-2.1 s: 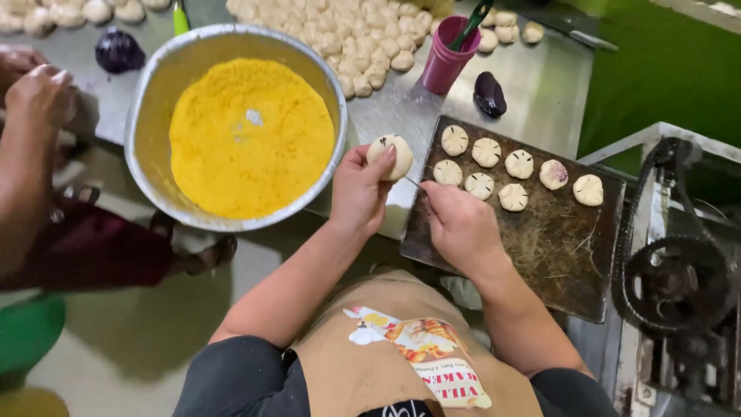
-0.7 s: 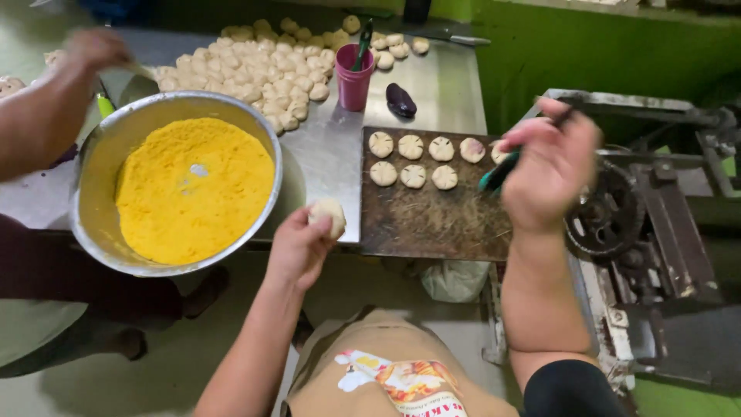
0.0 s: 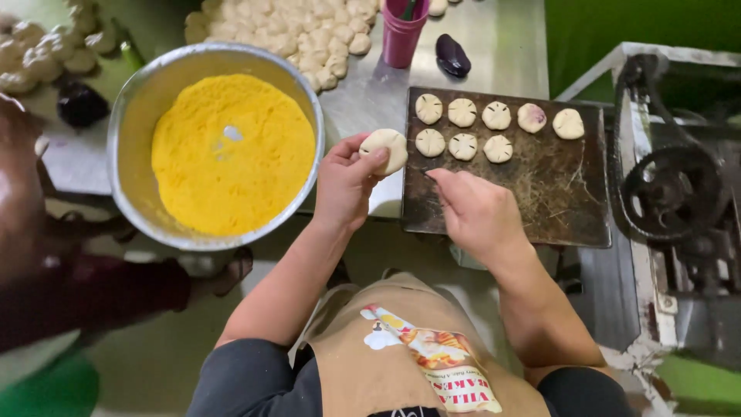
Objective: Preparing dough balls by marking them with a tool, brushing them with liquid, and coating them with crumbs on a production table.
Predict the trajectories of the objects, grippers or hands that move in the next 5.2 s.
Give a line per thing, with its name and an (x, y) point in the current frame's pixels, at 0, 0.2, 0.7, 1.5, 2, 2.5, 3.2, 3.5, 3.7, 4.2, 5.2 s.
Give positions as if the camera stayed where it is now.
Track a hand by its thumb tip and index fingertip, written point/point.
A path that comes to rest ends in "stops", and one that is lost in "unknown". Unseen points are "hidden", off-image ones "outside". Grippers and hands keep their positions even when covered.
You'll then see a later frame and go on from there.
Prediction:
black and teal knife: (431, 175) (503, 235) (533, 200) (638, 237) (634, 212) (587, 199) (511, 256) (482, 251) (479, 256) (527, 227) (483, 215)
round dough piece: (383, 152) (387, 140) (490, 145) (535, 147) stops
round dough piece: hidden hidden hidden hidden (416, 6) (398, 116) (375, 160) (374, 161) (373, 161) (371, 171) (368, 184)
left hand: (385, 148)/(372, 135) (385, 136)/(375, 124) (489, 150)/(483, 129) outside (437, 5)/outside (390, 122)/(394, 122) (389, 176)/(367, 144) (398, 184)/(378, 150) (375, 152)/(356, 126) (367, 162)/(356, 155) (371, 185)/(361, 181)
right hand: (437, 187)/(431, 178) (442, 182)/(438, 175) (534, 212)/(535, 194) (638, 218)/(622, 215) (632, 188)/(614, 182) (583, 171)/(579, 155) (503, 228)/(490, 218) (477, 221)/(466, 211) (477, 224)/(467, 214) (541, 182)/(532, 176) (476, 201)/(466, 183)

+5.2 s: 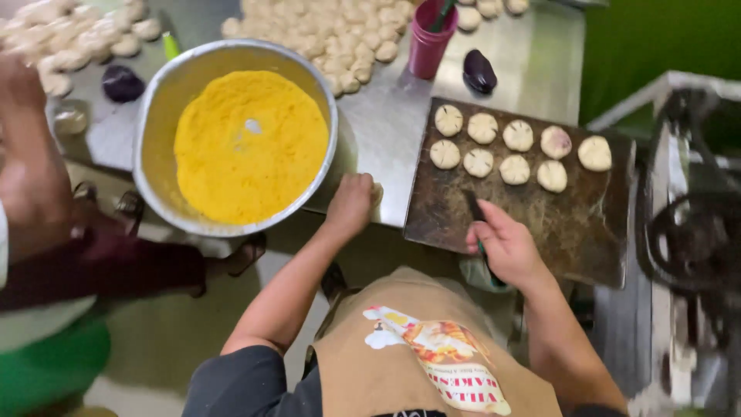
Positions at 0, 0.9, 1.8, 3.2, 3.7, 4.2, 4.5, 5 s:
black and teal knife: (484, 241) (481, 215) (546, 282) (567, 268) (474, 219) (550, 246) (570, 214) (586, 181)
round dough piece: (375, 193) (411, 186) (427, 161) (422, 189) (420, 174) (431, 200) stops
round dough piece: (468, 19) (468, 19) (468, 19) (468, 19) (468, 19) (468, 19) (476, 37) (491, 70)
left hand: (377, 195)/(368, 190) (413, 179)/(409, 169) (426, 159)/(418, 146) (416, 183)/(402, 177) (424, 174)/(411, 155) (457, 154)/(465, 136) (476, 20)/(478, 11) (498, 73)/(491, 65)
right hand: (478, 225)/(470, 206) (490, 236)/(480, 217) (491, 231)/(485, 208) (501, 231)/(485, 209) (483, 245)/(478, 223) (550, 260)/(547, 246) (577, 234)/(572, 215) (594, 194)/(584, 180)

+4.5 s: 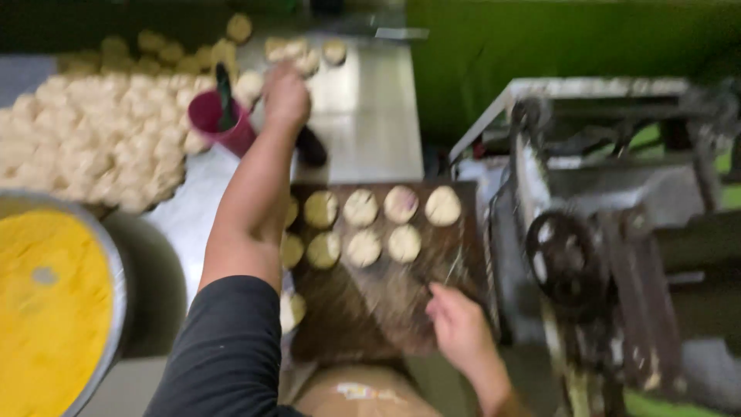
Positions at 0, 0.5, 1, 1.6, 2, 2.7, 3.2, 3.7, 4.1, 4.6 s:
black and teal knife: (428, 287) (426, 264) (308, 349) (256, 371) outside outside outside outside outside (291, 412)
round dough piece: (289, 113) (311, 150) (208, 330) (141, 400) outside outside outside outside outside (197, 385)
left hand: (295, 82)/(295, 71) (319, 150)/(311, 143) (214, 319)/(223, 299) (162, 392)/(150, 390) outside outside outside outside outside outside
right hand: (439, 309)/(431, 288) (435, 278)/(423, 262) (271, 345)/(251, 337) (265, 383)/(246, 360) outside outside outside outside outside outside

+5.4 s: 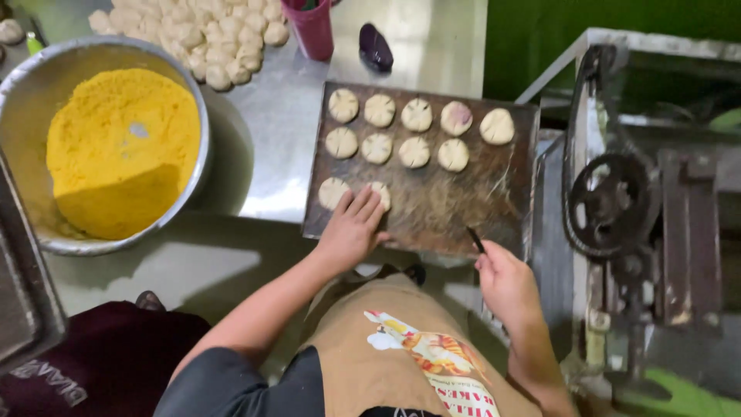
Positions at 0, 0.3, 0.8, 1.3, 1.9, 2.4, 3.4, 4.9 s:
black and teal knife: (478, 243) (500, 222) (542, 240) (542, 212) (554, 198) (362, 206) (488, 171) (496, 245)
round dough piece: hidden outside outside (475, 31) (428, 206) (303, 189) (355, 263) (421, 208)
left hand: (389, 236)/(383, 205) (410, 122)/(396, 112) outside (473, 30)/(459, 10) (432, 187)/(423, 177) (319, 172)/(313, 165) (363, 238)/(355, 223) (423, 206)/(421, 199)
right hand: (485, 259)/(476, 244) (510, 238)/(498, 221) (543, 249)/(534, 235) (550, 230)/(542, 214) (490, 201)/(469, 194) (379, 229)/(362, 209) (420, 192)/(411, 196) (498, 259)/(495, 244)

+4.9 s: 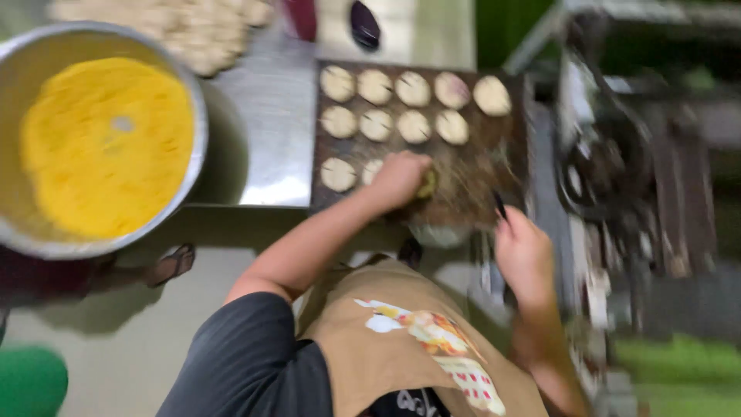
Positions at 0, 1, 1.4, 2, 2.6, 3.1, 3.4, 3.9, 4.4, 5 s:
black and teal knife: (501, 210) (496, 155) (540, 226) (517, 198) (432, 181) (388, 205) (317, 198) (349, 150) (379, 112) (331, 166)
round dough piece: outside outside outside (403, 1) (343, 75) (304, 123) (284, 148) (276, 152) (261, 179) (262, 179)
left hand: (425, 181)/(422, 173) (426, 69)/(414, 47) outside outside/(395, 19) (286, 148)/(265, 124) (295, 164)/(273, 130) (279, 140)/(271, 122) (283, 156)/(273, 150) (262, 186)/(258, 174) (262, 170)/(261, 168)
right hand: (504, 223)/(500, 209) (500, 167)/(491, 156) (533, 240)/(531, 228) (512, 205)/(510, 195) (427, 183)/(418, 176) (374, 186)/(366, 179) (306, 171)/(297, 163) (342, 130)/(327, 117) (370, 120)/(356, 117) (327, 171)/(320, 161)

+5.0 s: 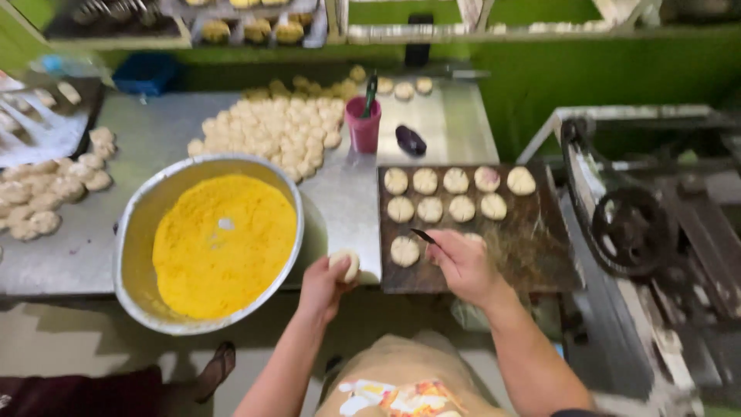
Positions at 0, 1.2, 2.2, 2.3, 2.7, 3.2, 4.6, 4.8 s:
black and teal knife: (431, 241) (414, 251) (489, 238) (486, 263) (535, 287) (566, 247) (537, 223) (513, 224)
round dough piece: (345, 265) (380, 240) (337, 224) (347, 222) (407, 210) (523, 223) (515, 201) (515, 201)
round dough piece: (404, 90) (404, 90) (404, 90) (404, 90) (404, 90) (404, 90) (404, 90) (428, 102)
left hand: (347, 257)/(344, 257) (373, 233)/(364, 236) (344, 227)/(338, 206) (359, 222)/(360, 213) (410, 211)/(401, 210) (509, 235)/(498, 216) (418, 106)/(411, 103) (428, 101)/(419, 99)
right hand: (428, 245)/(421, 238) (425, 259)/(410, 249) (433, 229)/(423, 224) (439, 247)/(425, 240) (478, 253)/(465, 237) (578, 261)/(569, 248) (543, 234)/(531, 229) (518, 233)/(508, 233)

